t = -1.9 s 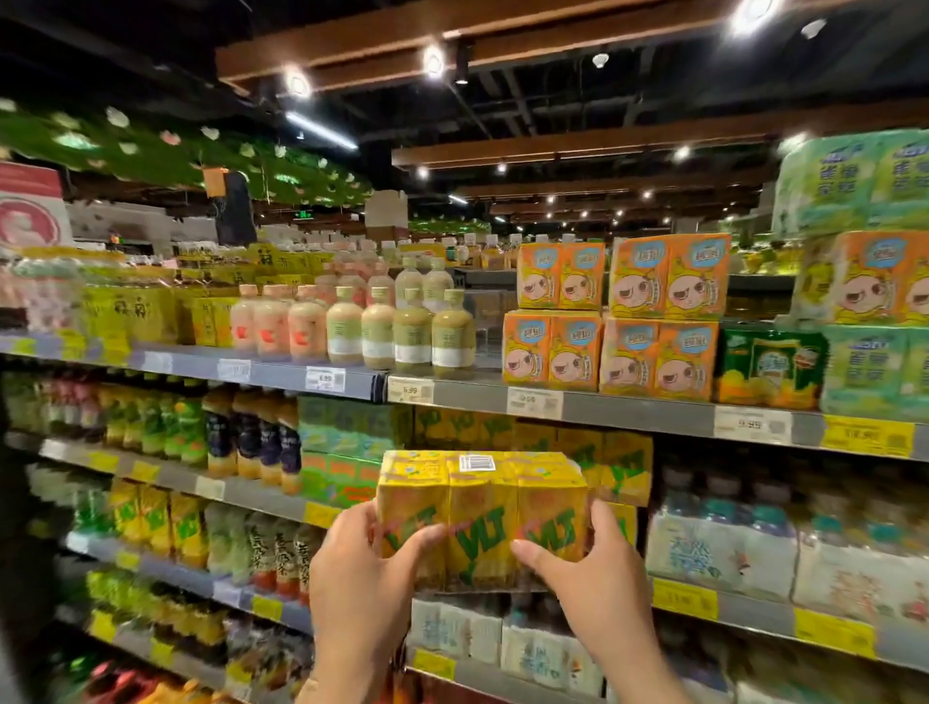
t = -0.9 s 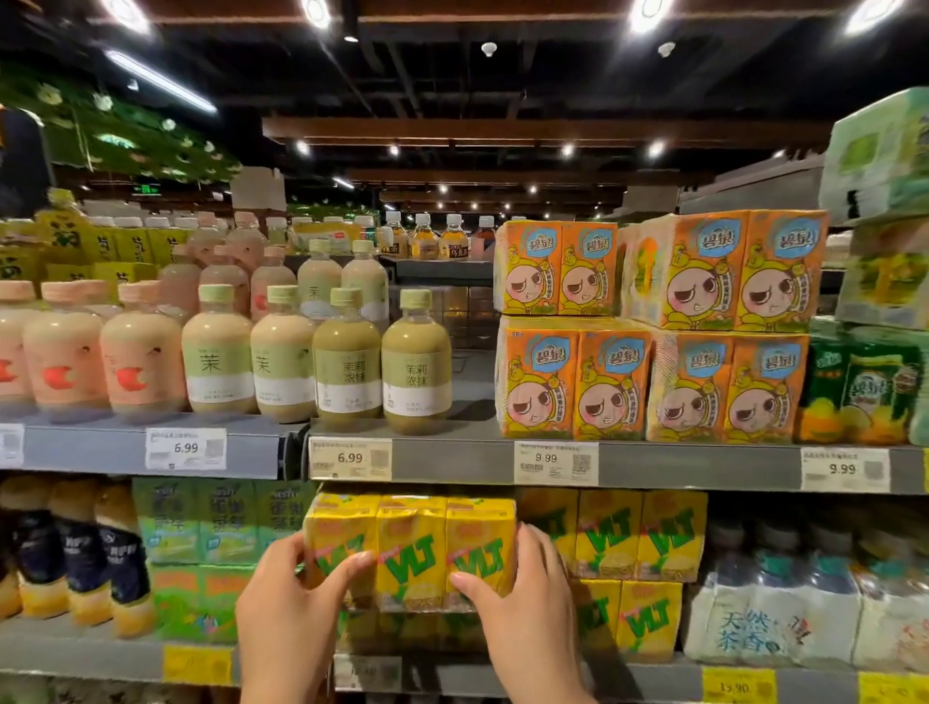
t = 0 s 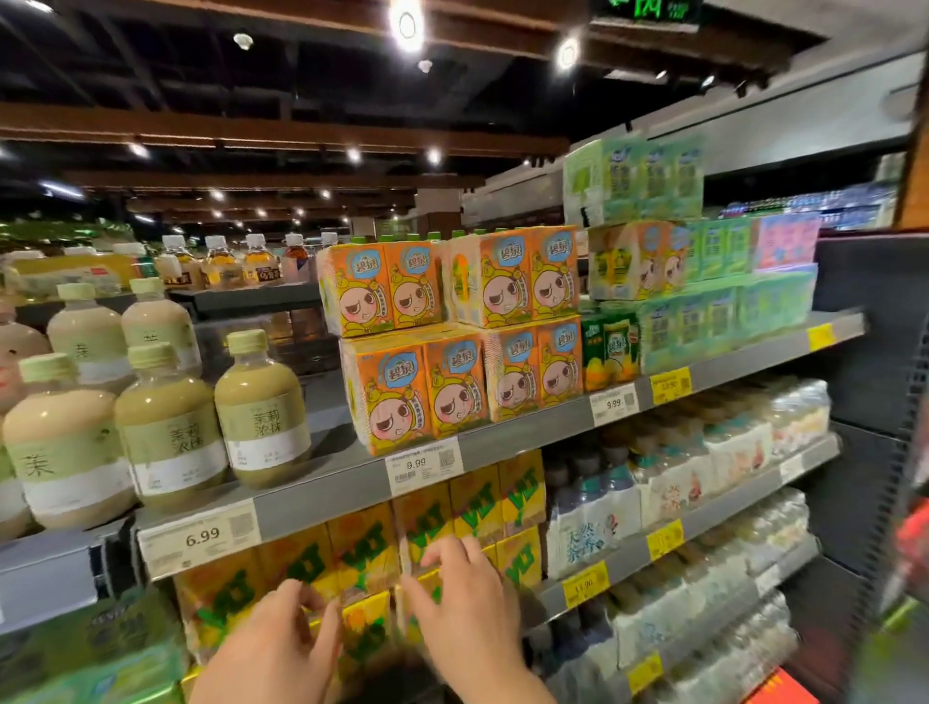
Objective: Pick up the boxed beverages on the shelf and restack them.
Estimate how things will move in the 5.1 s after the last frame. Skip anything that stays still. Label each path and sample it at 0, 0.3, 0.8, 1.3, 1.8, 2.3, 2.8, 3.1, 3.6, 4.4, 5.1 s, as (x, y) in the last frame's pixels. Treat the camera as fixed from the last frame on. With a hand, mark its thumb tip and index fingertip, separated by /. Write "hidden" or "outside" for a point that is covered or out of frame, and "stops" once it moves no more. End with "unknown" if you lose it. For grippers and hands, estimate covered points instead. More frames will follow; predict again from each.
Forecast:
green Nestea carton multipack: (636, 180) (636, 180) (636, 180) (636, 182) (602, 185) (651, 163) (740, 169) (746, 204) (741, 250) (760, 246) (760, 246)
left hand: (248, 675)/(218, 698) (511, 560)/(492, 578) (732, 313)/(704, 305) (698, 171)/(658, 158) (641, 160)/(603, 180) (704, 141)/(680, 127) (772, 155)/(738, 146) (766, 191)/(739, 186) (741, 236)/(721, 235) (740, 234)/(717, 217) (656, 256)/(639, 274)
right hand: (399, 566)/(425, 554) (574, 538)/(586, 532) (773, 375)/(783, 371) (759, 219)/(757, 219) (682, 167)/(671, 171) (721, 163)/(715, 149) (798, 166)/(800, 149) (800, 198)/(799, 184) (789, 237)/(778, 230) (805, 242)/(798, 234) (671, 263)/(672, 246)

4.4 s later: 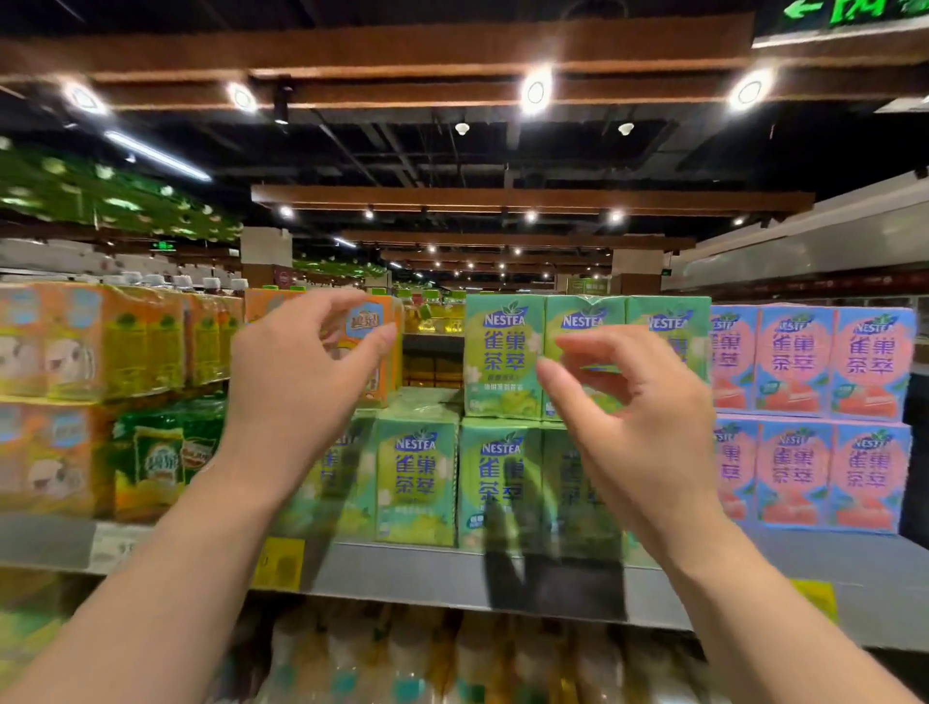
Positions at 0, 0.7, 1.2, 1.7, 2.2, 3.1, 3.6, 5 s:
orange cartoon-face drink carton multipack: (322, 345) (322, 350) (131, 306) outside outside outside outside outside
left hand: (394, 325)/(362, 290) (278, 342)/(266, 365) (12, 317)/(34, 292) outside outside outside outside outside
right hand: (551, 362)/(562, 342) (319, 357)/(353, 331) (111, 340)/(171, 273) outside outside outside outside outside

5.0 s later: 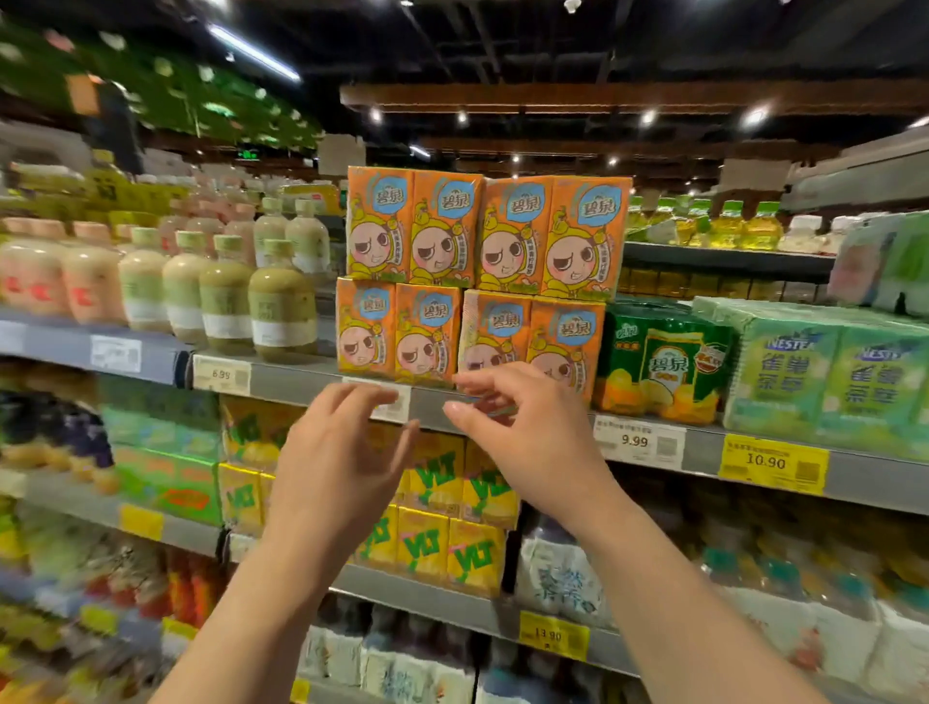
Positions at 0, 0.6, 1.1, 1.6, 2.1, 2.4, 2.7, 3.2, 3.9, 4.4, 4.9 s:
green Nestea carton multipack: (160, 417) (160, 417) (160, 417) (160, 417) (158, 415) (140, 417) (135, 425) (123, 451) (306, 576) (835, 534) outside
left hand: (414, 425)/(395, 400) (171, 520)/(151, 499) (70, 464)/(53, 436) (118, 399)/(95, 383) (120, 399)/(113, 402) (97, 412)/(98, 401) (89, 418)/(93, 401) (45, 448)/(59, 432) (171, 553)/(208, 495) (645, 510)/(588, 437) (863, 241)/(796, 224)
right hand: (449, 405)/(449, 380) (236, 520)/(251, 489) (137, 468)/(196, 431) (147, 424)/(211, 392) (141, 414)/(205, 402) (97, 442)/(149, 436) (86, 450)/(126, 454) (71, 466)/(121, 467) (220, 678)/outside (901, 703)/outside outside

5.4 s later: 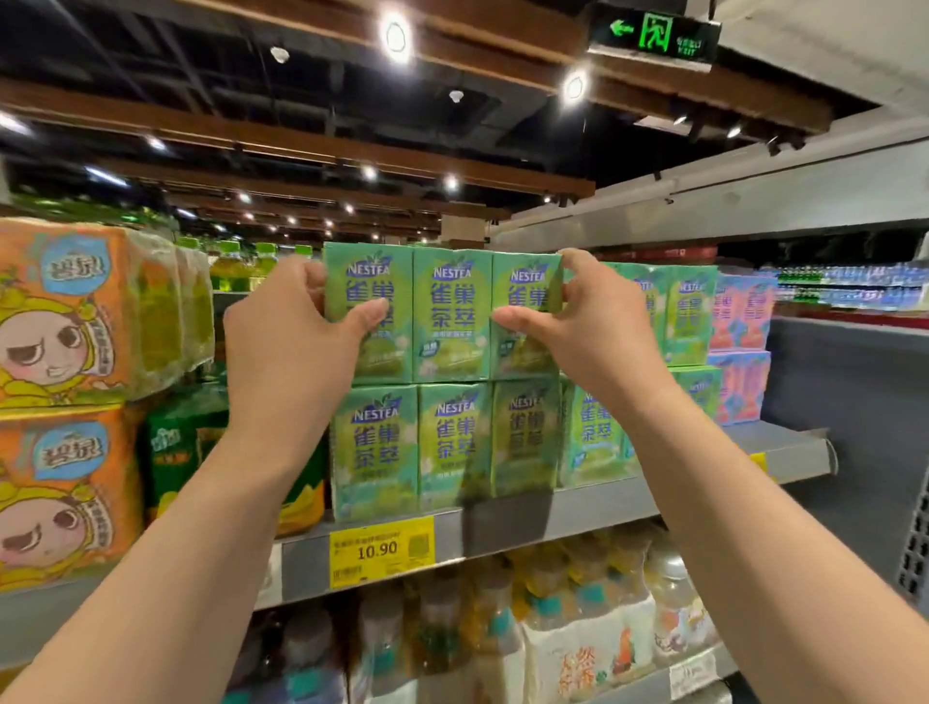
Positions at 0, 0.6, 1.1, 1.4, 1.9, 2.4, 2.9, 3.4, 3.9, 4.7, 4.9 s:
orange cartoon-face drink carton multipack: (65, 312) (65, 312) (65, 312) (65, 312) (65, 312) (65, 312) (65, 312) (65, 312) (65, 312) outside (45, 314)
left hand: (381, 286)/(328, 275) (399, 293)/(347, 290) (381, 340)/(324, 304) (333, 497)/(282, 486) unknown
right hand: (492, 305)/(556, 276) (504, 312)/(568, 237) (518, 336)/(551, 264) (462, 451)/(454, 401) outside unknown

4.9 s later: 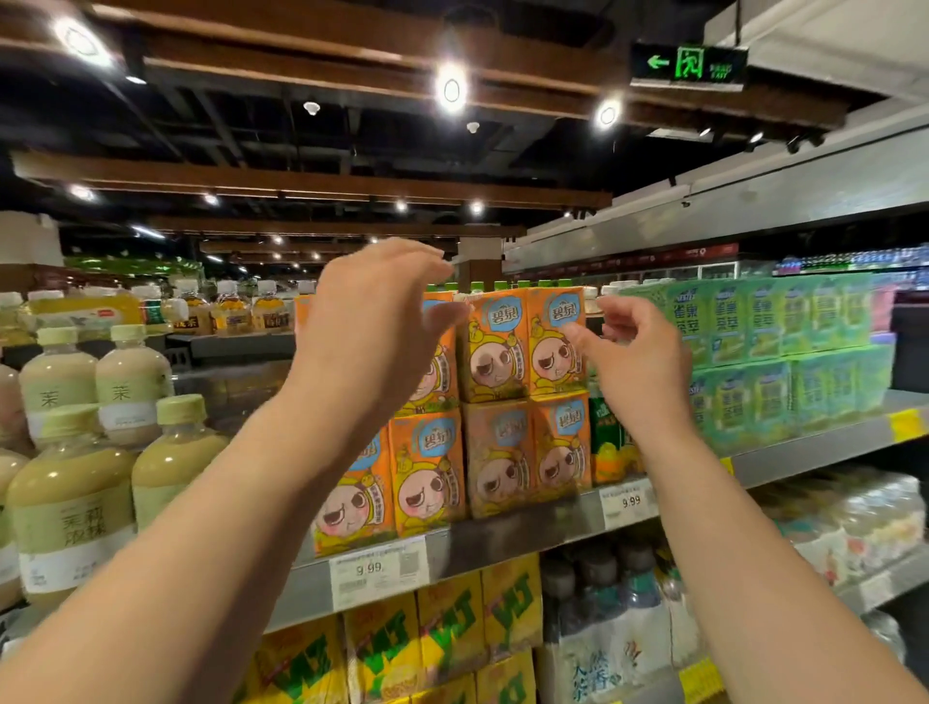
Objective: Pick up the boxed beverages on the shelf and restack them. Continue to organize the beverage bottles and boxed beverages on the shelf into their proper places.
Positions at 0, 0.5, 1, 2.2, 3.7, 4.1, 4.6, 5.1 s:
orange cartoon-face drink carton multipack: (523, 343) (521, 343) (523, 345) hidden (373, 366) (373, 366) (373, 366) hidden
left hand: (469, 294)/(444, 255) (496, 307)/(484, 298) (495, 298)/(487, 290) outside outside outside outside outside
right hand: (567, 322)/(597, 298) (553, 344)/(557, 339) (560, 345)/(559, 339) (166, 536)/(209, 475) outside outside outside outside

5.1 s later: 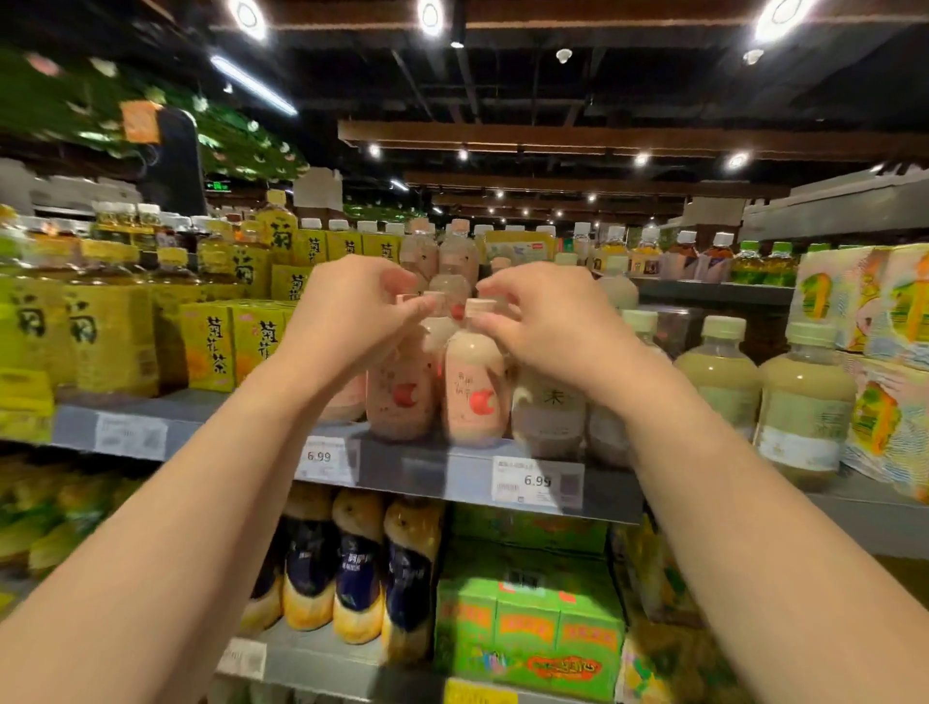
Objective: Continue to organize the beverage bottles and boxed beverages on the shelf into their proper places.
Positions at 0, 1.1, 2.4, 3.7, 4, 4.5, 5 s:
left hand: (444, 288)/(415, 270) (339, 271)/(325, 246) (353, 342)/(328, 317) outside outside outside outside
right hand: (471, 306)/(476, 276) (406, 289)/(426, 251) (366, 352)/(390, 288) (46, 349)/(135, 287) (47, 348)/(137, 289) (44, 350)/(132, 288) (38, 346)/(133, 291)

